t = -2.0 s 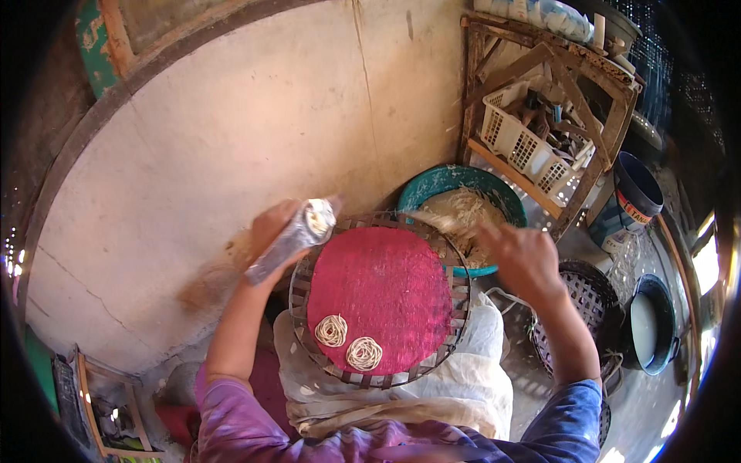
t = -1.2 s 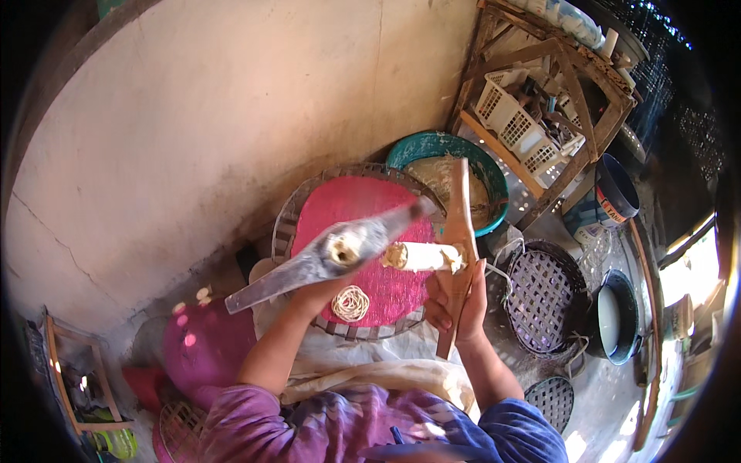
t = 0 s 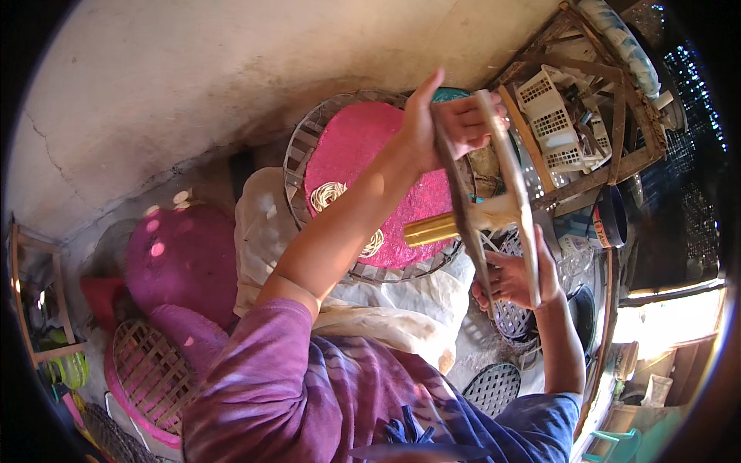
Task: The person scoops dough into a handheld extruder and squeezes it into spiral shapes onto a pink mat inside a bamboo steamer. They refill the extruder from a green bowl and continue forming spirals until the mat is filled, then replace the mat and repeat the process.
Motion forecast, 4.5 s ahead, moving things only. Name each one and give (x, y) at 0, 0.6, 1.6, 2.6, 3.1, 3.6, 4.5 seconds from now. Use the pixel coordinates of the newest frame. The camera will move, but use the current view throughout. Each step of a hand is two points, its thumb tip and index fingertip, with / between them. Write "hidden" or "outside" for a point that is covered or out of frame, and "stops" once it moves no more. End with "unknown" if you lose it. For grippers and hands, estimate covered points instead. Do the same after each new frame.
brass extruder barrel with dark handles: (461, 216) (453, 221) (446, 219) (477, 200) (475, 213) (463, 189) (469, 160)
wooden plunger with handles: (513, 203) (482, 196) (459, 191) (500, 187) (493, 198) (473, 162) (489, 148)
left hand: (436, 66)/(492, 98) (386, 94)/(428, 102) (373, 106)/(385, 113) (422, 88)/(445, 101) (428, 101)/(447, 117) (388, 79)/(404, 89) (425, 65)/(443, 75)
right hand: (541, 224)/(472, 256) (516, 225)/(485, 246) (458, 230)/(427, 233) (529, 208)/(505, 245) (536, 218)/(498, 239) (463, 212)/(447, 213) (514, 164)/(495, 194)

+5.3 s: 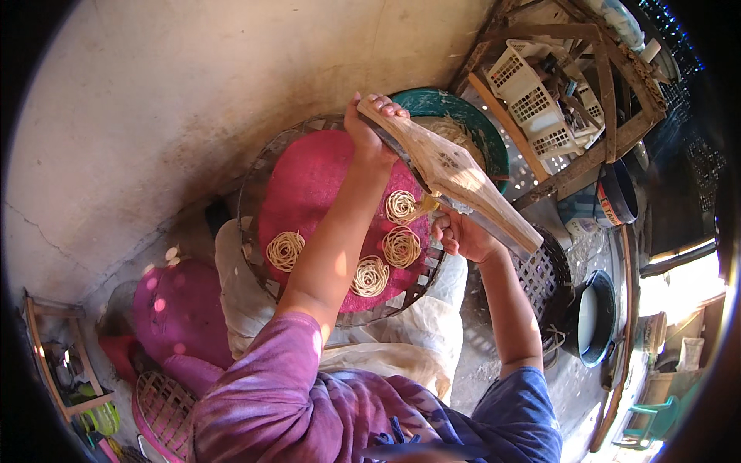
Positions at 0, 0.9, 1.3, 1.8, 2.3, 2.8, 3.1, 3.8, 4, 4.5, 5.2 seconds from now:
brass extruder barrel with dark handles: (438, 199) (399, 152) (394, 145) (415, 165) (306, 159) (75, 182) (96, 153) (342, 224) (324, 216) (353, 224) (326, 225)
wooden plunger with handles: (449, 171) (416, 130) (415, 124) (426, 140) (371, 109) (221, 186) (246, 208) (360, 198) (345, 188) (368, 199) (342, 194)
left hand: (359, 91)/(367, 104) (338, 67)/(355, 72) (332, 60)/(349, 65) (335, 79)/(346, 87) (238, 47)/(254, 61) (51, 160)/(75, 194) (80, 127)/(102, 159) (241, 126)/(252, 152) (229, 119)/(242, 146) (253, 130)/(262, 157) (207, 117)/(219, 148)
right hand: (460, 192)/(430, 208) (444, 135)/(448, 187) (447, 129)/(456, 180) (459, 141)/(416, 165) (414, 166)/(396, 146) (403, 178)/(385, 169) (388, 178)/(374, 169) (401, 196)/(417, 237) (397, 190)/(416, 231) (436, 180)/(388, 217) (357, 223)/(358, 212)

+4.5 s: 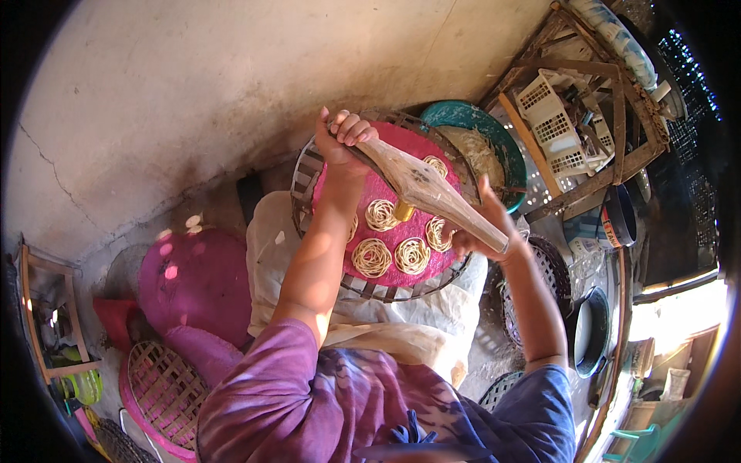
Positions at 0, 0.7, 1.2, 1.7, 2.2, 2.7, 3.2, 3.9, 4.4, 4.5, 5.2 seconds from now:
brass extruder barrel with dark handles: (405, 206) (393, 199) (307, 255) (223, 313) (212, 310) (349, 290) (415, 219) (366, 17) (409, 71) stops
wooden plunger with handles: (421, 185) (411, 173) (377, 281) (361, 339) (355, 328) (393, 317) (460, 243) (434, 96) (432, 116) (425, 116) (430, 120)
dough spatula: (507, 189) (507, 189) (507, 189) (507, 189) (507, 189) (507, 189) (494, 187) (481, 186) (474, 189) (479, 183) (494, 190)
left hand: (324, 106)/(330, 132) (293, 81)/(302, 112) (393, 297)/(406, 276) (359, 314)/(368, 324) (348, 323)/(361, 310) (431, 311)/(428, 300) (405, 256)/(406, 241) (387, 31)/(386, 30) (420, 98)/(418, 74) (415, 96)/(413, 74) (403, 86)/(411, 69)
right hand: (484, 175)/(436, 204) (410, 205)/(408, 197) (448, 213)/(428, 206) (408, 212)/(404, 204) (409, 213)/(394, 191) (437, 246)/(423, 208) (491, 165)/(525, 98) (499, 158)/(503, 152) (495, 196)/(494, 194) (504, 193)/(504, 191) (514, 192)/(513, 193)

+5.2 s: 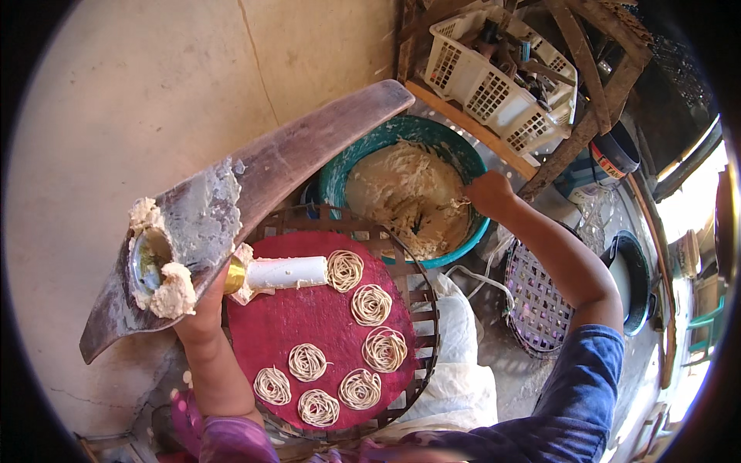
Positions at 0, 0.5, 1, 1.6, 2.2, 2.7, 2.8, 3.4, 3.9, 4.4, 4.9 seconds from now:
brass extruder barrel with dark handles: (191, 231) (181, 249) (193, 301) (213, 377) (151, 350) (142, 348) (114, 376) (181, 387) (306, 443) (312, 413) (329, 307)
wooden plunger with handles: (266, 274) (261, 278) (197, 347) (151, 404) (153, 419) (150, 426) (160, 430) (358, 424) (326, 462) (415, 321) (329, 269)
dough spatula: (454, 204) (438, 230) (462, 201) (270, 378) (251, 347) (318, 228) (420, 199) (461, 233) stops
left hand: (203, 259)/(195, 230) (192, 268)/(183, 241) (224, 295)/(184, 283) (238, 377)/(208, 364) (167, 340)/(146, 328) (154, 339)/(136, 324) (132, 372)/(110, 352) (214, 385)/(203, 363) outside/(363, 443) (80, 283)/(145, 220) (199, 220)/(219, 215)
right hand: (478, 199)/(477, 200) (456, 235)/(461, 232) (537, 231)/(536, 235) (334, 440)/(290, 427) (301, 412)/(268, 389) (396, 335)/(384, 319) (472, 254)/(477, 228) (390, 397)/(326, 426) outside/(337, 441) (509, 368)/(409, 397) (382, 297)/(391, 300)

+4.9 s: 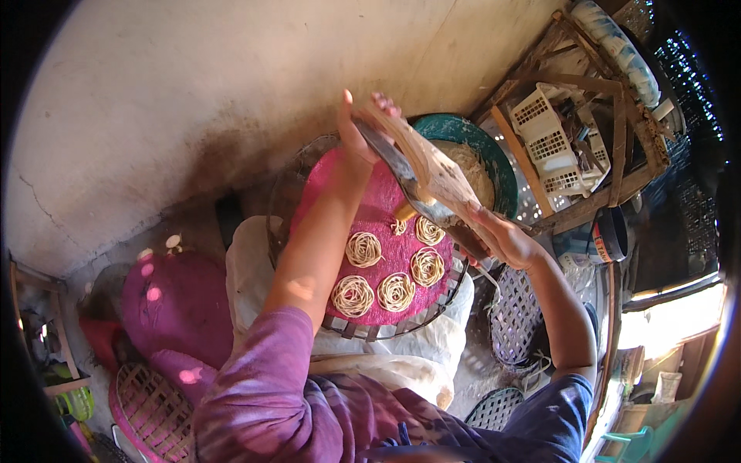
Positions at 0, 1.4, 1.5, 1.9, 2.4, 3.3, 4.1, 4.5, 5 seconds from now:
brass extruder barrel with dark handles: (421, 204) (412, 187) (383, 182) (149, 300) (177, 320) stops
wooden plunger with handles: (440, 176) (423, 156) (395, 148) (178, 263) (209, 301) stops
left hand: (348, 94)/(372, 100) (290, 87)/(306, 96) (226, 72)/(250, 84) unknown
right hand: (474, 205)/(455, 226) (427, 236)/(410, 222) (426, 236)/(407, 211) (409, 207)/(405, 201) (415, 199)/(413, 196) (418, 233)/(418, 225) (458, 203)/(459, 203) (420, 312)/(404, 316) (400, 255)/(382, 245)

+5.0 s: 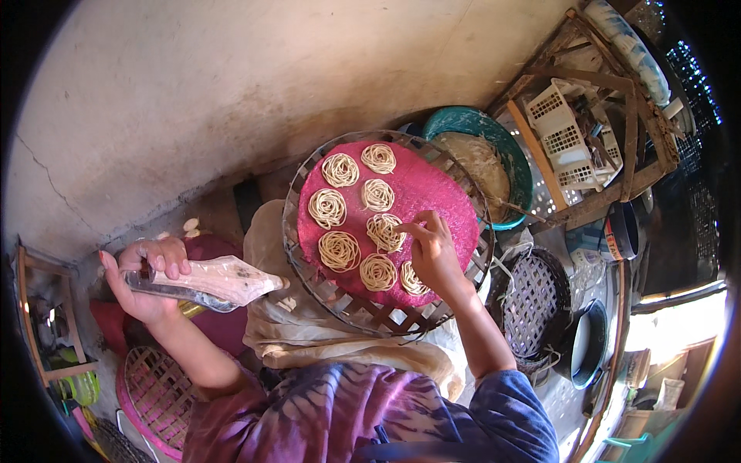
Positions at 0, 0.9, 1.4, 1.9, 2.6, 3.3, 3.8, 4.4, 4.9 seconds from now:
brass extruder barrel with dark handles: (195, 299) (358, 270) (450, 246) (470, 243) (479, 260) (451, 227) (442, 214) (449, 226) (448, 211)
wooden plunger with handles: (229, 280) (213, 295) (488, 227) (491, 224) (497, 240) (481, 208) (461, 189) (466, 204) (450, 179)
left hand: (96, 254)/(156, 271) (56, 281)/(113, 310) (378, 69)/(424, 102) (411, 115)/(434, 133) (426, 133)/(438, 154) (391, 83)/(404, 110) (370, 93)/(393, 108) (384, 109)/(395, 129) (360, 106)/(362, 124)
right hand: (419, 239)/(403, 228) (429, 243)/(416, 232) (529, 281)/(474, 295) (526, 251)/(497, 280) (546, 251)/(499, 269) (510, 230)/(474, 230) (499, 209)/(483, 244) (520, 212)/(480, 234) (454, 221)/(436, 226)

